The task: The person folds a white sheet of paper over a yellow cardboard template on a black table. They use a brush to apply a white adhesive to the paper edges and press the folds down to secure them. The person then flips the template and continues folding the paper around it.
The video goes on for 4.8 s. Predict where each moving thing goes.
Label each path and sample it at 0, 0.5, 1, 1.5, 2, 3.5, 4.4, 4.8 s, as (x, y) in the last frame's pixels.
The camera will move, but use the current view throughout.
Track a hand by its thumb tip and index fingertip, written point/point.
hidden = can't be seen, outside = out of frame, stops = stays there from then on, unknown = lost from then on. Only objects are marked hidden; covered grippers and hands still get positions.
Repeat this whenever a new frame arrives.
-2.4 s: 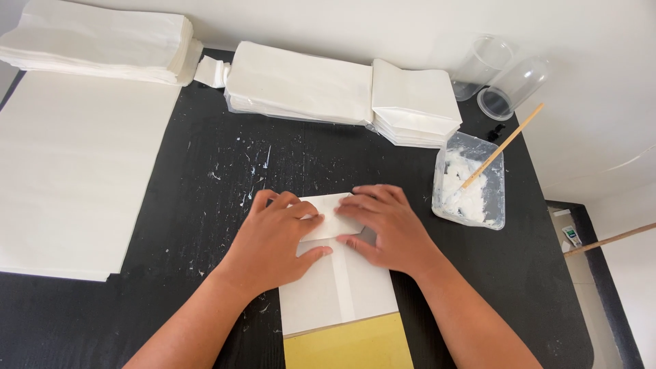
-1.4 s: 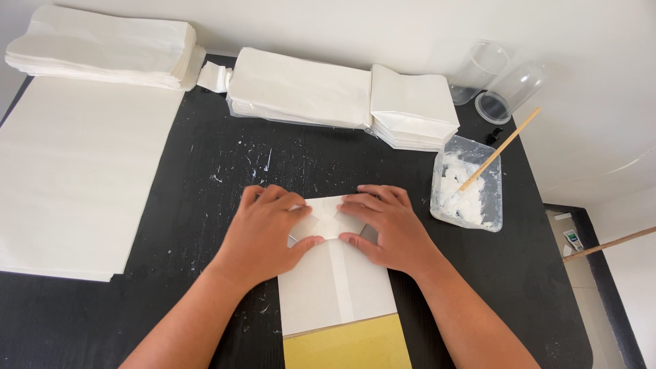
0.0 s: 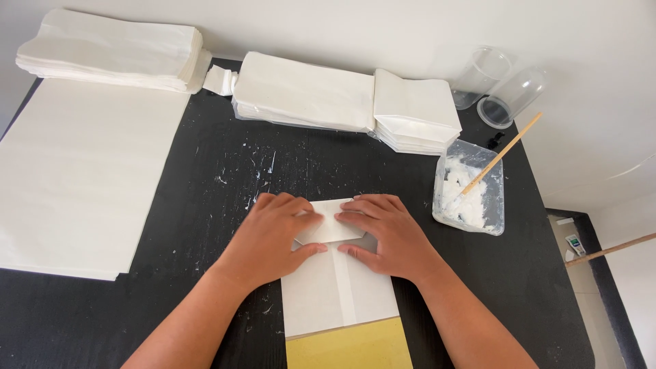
yellow cardboard template: (344, 335) (344, 331) (344, 332) (342, 345) (343, 358) (306, 170) (253, 99) (235, 86)
folded white paper bag: (338, 271) (340, 266) (339, 265) (339, 273) (345, 284) (393, 168) (439, 121) (440, 68)
left hand: (322, 246)/(321, 223) (319, 246)/(317, 209) (313, 227)/(302, 198) (316, 240)/(318, 192) (331, 227)/(324, 195) (258, 165)/(249, 160) (180, 136)/(177, 145) (159, 131)/(159, 140)
right hand: (340, 249)/(338, 220) (348, 241)/(345, 211) (350, 241)/(354, 208) (366, 241)/(363, 209) (361, 229)/(363, 197) (477, 170)/(469, 177) (528, 165)/(505, 141) (491, 119)/(496, 98)

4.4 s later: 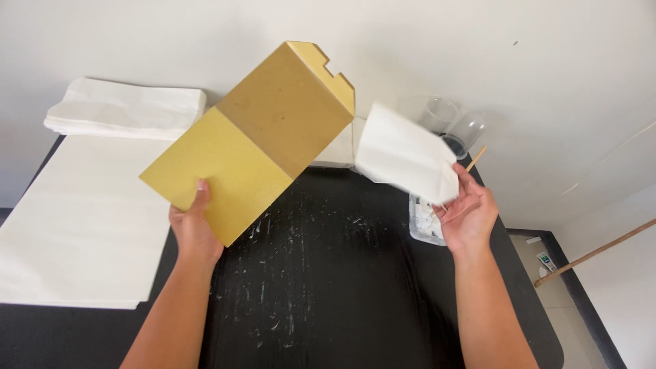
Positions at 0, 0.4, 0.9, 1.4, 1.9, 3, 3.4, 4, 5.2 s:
yellow cardboard template: (254, 144) (241, 134) (236, 129) (240, 129) (244, 132) (315, 269) (333, 277) stops
folded white paper bag: (406, 154) (403, 114) (396, 125) (389, 140) stops
left hand: (204, 175)/(199, 182) (187, 171)/(184, 179) (177, 172)/(175, 177) (180, 172)/(178, 178) (184, 173)/(181, 178) (294, 368)/(290, 324) (163, 336)/(145, 311) (109, 303)/(123, 281) (142, 298)/(151, 274)
right hand: (474, 183)/(456, 167) (443, 150)/(446, 135) (401, 155)/(418, 149) (379, 157)/(420, 158) (359, 162)/(404, 151) outside/(401, 358) (400, 359)/(390, 349) (394, 320)/(395, 302) (394, 322)/(394, 303)

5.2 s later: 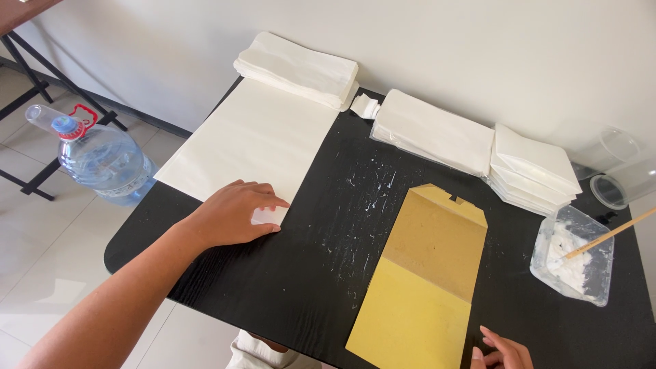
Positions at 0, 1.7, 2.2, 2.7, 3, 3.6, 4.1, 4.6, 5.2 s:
white paper sheet: (254, 146) (254, 146) (251, 145) (253, 143) (254, 146) (238, 141) (232, 126) (223, 110) (245, 150)
left hand: (279, 226)/(287, 209) (263, 220)/(269, 220) (266, 195)/(269, 182) (263, 176)/(260, 181) (260, 151)/(248, 159) (266, 199)/(273, 188) (262, 178)/(265, 178) (236, 149)/(242, 152) (197, 194)/(204, 187)

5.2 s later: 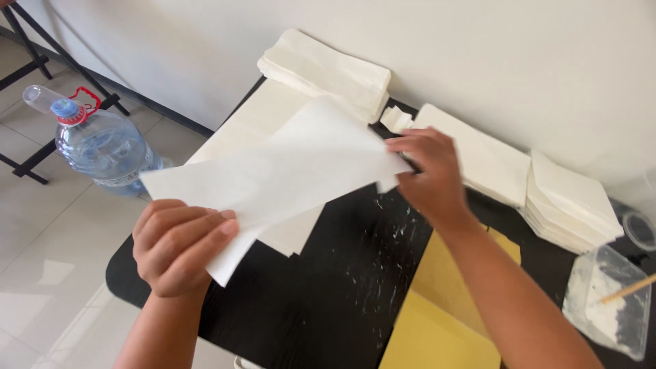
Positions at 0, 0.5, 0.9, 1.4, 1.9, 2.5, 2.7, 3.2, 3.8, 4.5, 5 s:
yellow cardboard template: (449, 313) (449, 313) (449, 313) (449, 313) (392, 339) (438, 360) (384, 300) (314, 235) (423, 313) (429, 309) (425, 308)
white paper sheet: (282, 176) (635, 334) (569, 330) (539, 286) (563, 284) (584, 288) (579, 287) (655, 316) stops
left hand: (231, 235)/(238, 225) (364, 161)/(365, 150) (423, 175)/(415, 171) (418, 168)/(427, 183) (368, 189)/(371, 183) (411, 187)/(413, 181) (387, 160)/(388, 154) (339, 141)/(354, 121) (441, 196)/(442, 194) (455, 207)/(451, 207) (444, 210)/(435, 212)
right hand: (403, 158)/(386, 151) outside (628, 272)/outside (506, 284)/(525, 252) (507, 283)/(521, 247) (513, 285)/(525, 248) (509, 285)/(517, 252) (504, 283)/(513, 254) (511, 278)/(521, 255) (519, 271)/(530, 251) (520, 272)/(532, 250)

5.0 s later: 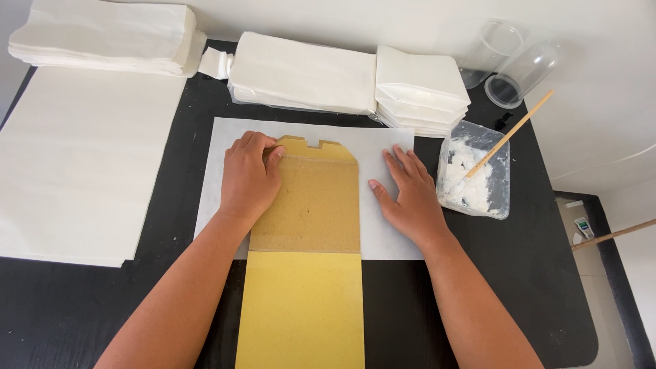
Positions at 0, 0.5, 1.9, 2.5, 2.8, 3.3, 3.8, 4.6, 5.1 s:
white paper sheet: (365, 195) (365, 195) (365, 195) (365, 195) (365, 195) (365, 195) (365, 195) (365, 195) (240, 177)
left hand: (278, 149)/(274, 154) (279, 153)/(274, 162) (282, 158)/(278, 167) (282, 157)/(278, 166) (283, 159)/(281, 158) (328, 215)/(329, 176) stops
right hand: (370, 182)/(383, 155) (371, 182)/(383, 155) (359, 190)/(383, 154) (360, 190)/(383, 154) (360, 189)/(383, 154) (360, 190)/(383, 155) (364, 186)/(382, 155) (366, 193)/(387, 160) (364, 202)/(381, 166)

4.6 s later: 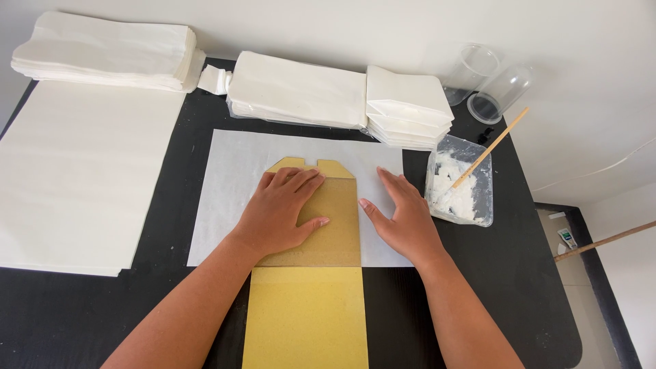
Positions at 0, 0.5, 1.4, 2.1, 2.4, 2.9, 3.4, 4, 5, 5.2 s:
left hand: (323, 220)/(323, 181) (324, 220)/(323, 181) (325, 219)/(322, 183) (324, 218)/(325, 186) (324, 218)/(325, 186) (325, 217)/(325, 186) (325, 217)/(325, 185) (324, 220)/(322, 181) (310, 197)/(316, 171) (311, 200)/(313, 177)
right hand: (360, 201)/(379, 170) (358, 210)/(374, 176) (366, 216)/(391, 178) (378, 209)/(384, 188) (375, 215)/(378, 191) (373, 209)/(380, 183) (369, 202)/(387, 172) (384, 201)/(400, 166) (318, 213)/(325, 169) (330, 245)/(335, 209)

